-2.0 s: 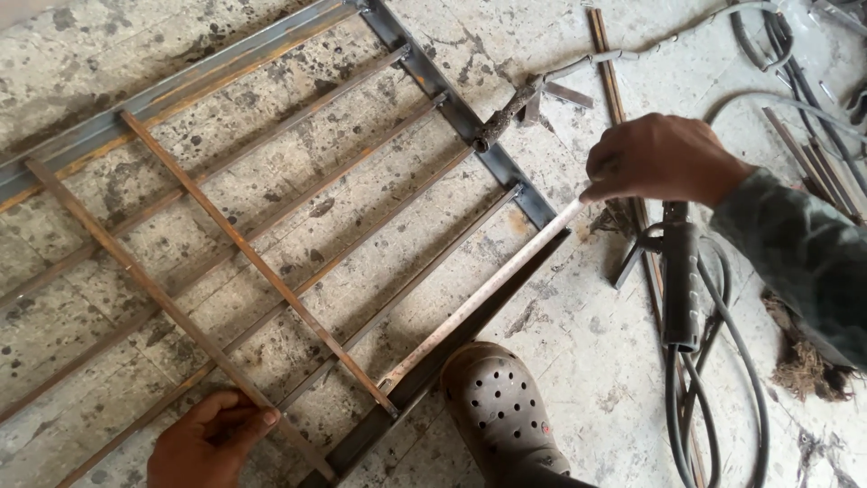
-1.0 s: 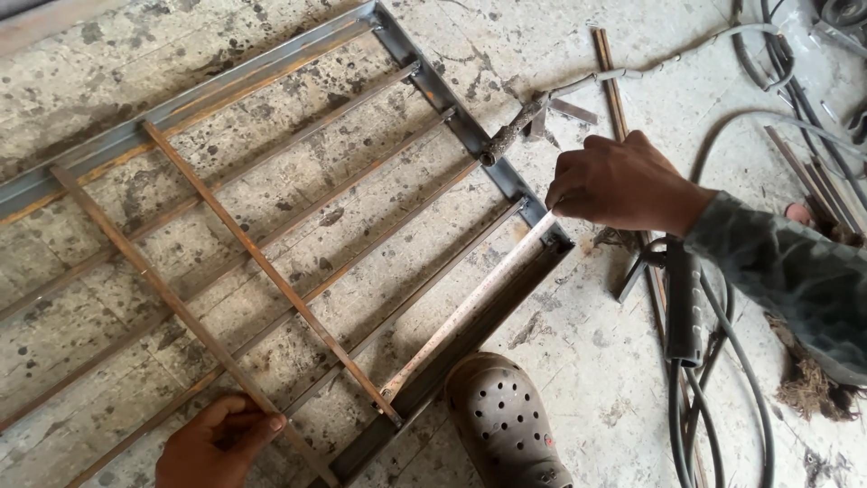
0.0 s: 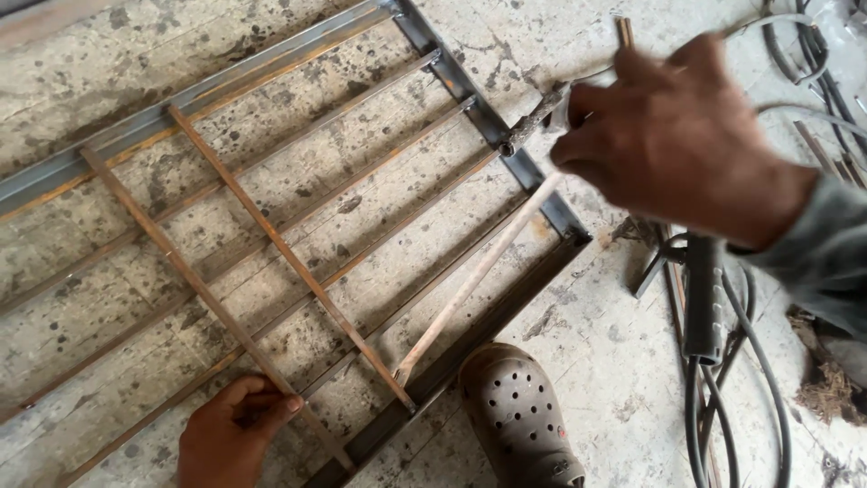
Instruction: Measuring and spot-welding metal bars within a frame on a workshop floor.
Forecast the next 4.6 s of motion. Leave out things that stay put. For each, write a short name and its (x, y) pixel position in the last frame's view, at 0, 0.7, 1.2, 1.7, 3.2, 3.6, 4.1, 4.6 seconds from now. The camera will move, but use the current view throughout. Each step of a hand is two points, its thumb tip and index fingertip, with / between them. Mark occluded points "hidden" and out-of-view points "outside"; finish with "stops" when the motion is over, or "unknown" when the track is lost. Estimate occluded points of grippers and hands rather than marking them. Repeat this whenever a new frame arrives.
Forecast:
tape measure: (490, 258) (502, 252) (465, 296) (440, 314) (444, 358) (291, 471) (278, 470) (287, 470)
short rusty metal crossbar: (218, 309) (213, 306) (210, 313) (216, 323) (209, 325) (217, 322) stops
left hand: (295, 398)/(284, 397) (293, 399)/(282, 396) (289, 403)/(276, 406) (292, 409)/(280, 407) (287, 412)/(276, 409) (256, 443)/(259, 445) outside outside
right hand: (569, 170)/(570, 160) (600, 155)/(602, 151) (574, 214)/(571, 212) (523, 235)/(526, 237) (532, 255)/(532, 250) (385, 377)/(403, 371) (373, 379)/(399, 360) (415, 348)/(432, 336)

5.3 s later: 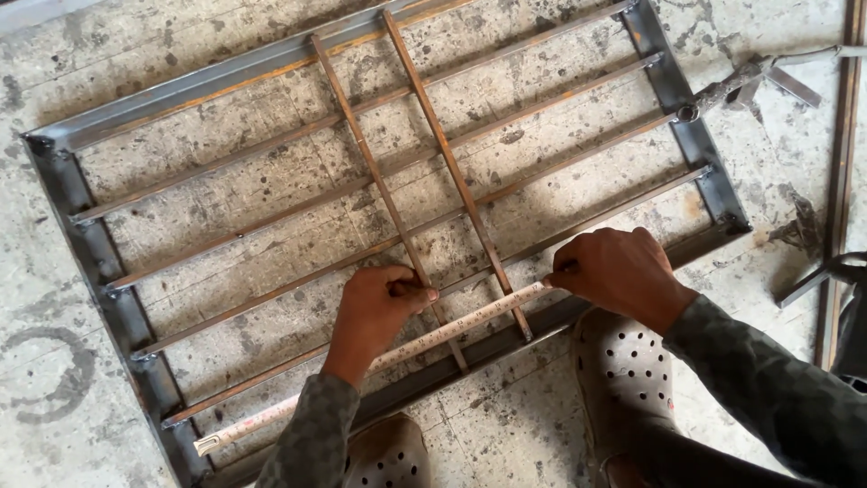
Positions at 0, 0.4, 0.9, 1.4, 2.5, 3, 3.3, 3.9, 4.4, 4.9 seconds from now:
tape measure: (400, 355) (399, 356) (401, 355) (406, 357) (548, 281) (730, 294) (741, 406) (672, 421) stops
black welding electrode holder: (855, 325) (855, 325) (855, 325) (855, 325) (855, 325) (855, 325) (855, 325) (855, 325) outside (825, 364)
left hand: (436, 295)/(426, 297) (436, 295)/(429, 293) (437, 294)/(430, 288) (436, 297)/(428, 291) (436, 296)/(426, 290) (435, 295)/(422, 292) (435, 291)/(403, 274) (433, 302)/(391, 210) stops
right hand: (549, 283)/(568, 280) (550, 282)/(565, 277) (549, 283)/(566, 280) (552, 286)/(566, 282) (606, 258)/(622, 255) (688, 291)/(662, 270) (705, 386)/(696, 367) (800, 342)/outside (825, 321)/(828, 326) (821, 426)/(790, 369)

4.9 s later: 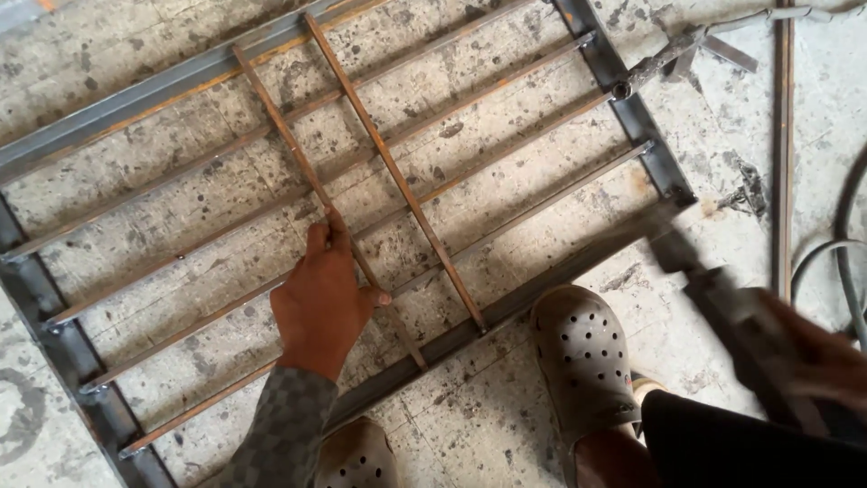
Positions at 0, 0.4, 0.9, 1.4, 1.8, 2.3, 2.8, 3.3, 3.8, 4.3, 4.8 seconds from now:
black welding electrode holder: (738, 325) (556, 382) (530, 382) (514, 374) (517, 359) (538, 362) (514, 363) (489, 382) (505, 368) (516, 372) (492, 379)
left hand: (388, 303)/(330, 215) (389, 303)/(334, 218) (390, 301)/(334, 211) (389, 301)/(334, 212) (380, 295)/(331, 215) (366, 280)/(336, 211) (382, 293)/(331, 210) (375, 291)/(334, 210) (360, 282)/(331, 214) (382, 297)/(337, 208) (347, 278)/(343, 221)
right hand: (777, 384)/(748, 330) (595, 417)/(562, 353) (599, 402)/(575, 351) (589, 391)/(551, 342) (600, 376)/(575, 343) (606, 370)/(590, 330) (595, 388)/(579, 343) (574, 421)/(521, 374) (601, 400)/(551, 352) (596, 401)/(579, 354) (670, 385)/(625, 346)

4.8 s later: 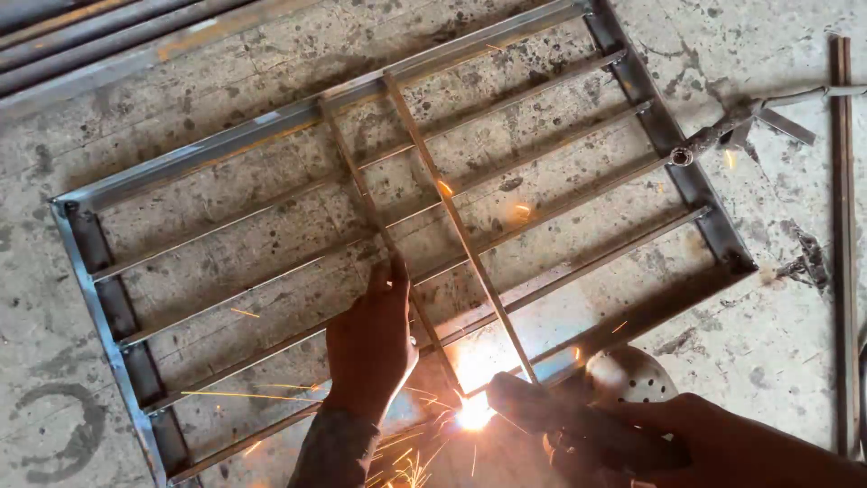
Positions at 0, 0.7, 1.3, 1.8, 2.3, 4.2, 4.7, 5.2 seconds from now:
black welding electrode holder: (589, 431) (602, 431) (601, 427) (679, 399) (668, 420) (670, 416) (661, 411) (655, 407)
left hand: (397, 323)/(399, 269) (395, 347)/(402, 260) (392, 331)/(403, 265) (394, 337)/(404, 263) (396, 335)/(401, 267) (400, 349)/(406, 266) (394, 340)/(397, 249) (394, 323)/(403, 268)
right hand: (726, 462)/(674, 415) (653, 475)/(637, 420) (635, 469)/(582, 426) (752, 455)/(715, 410) (716, 455)/(687, 418) (727, 456)/(680, 409) unknown

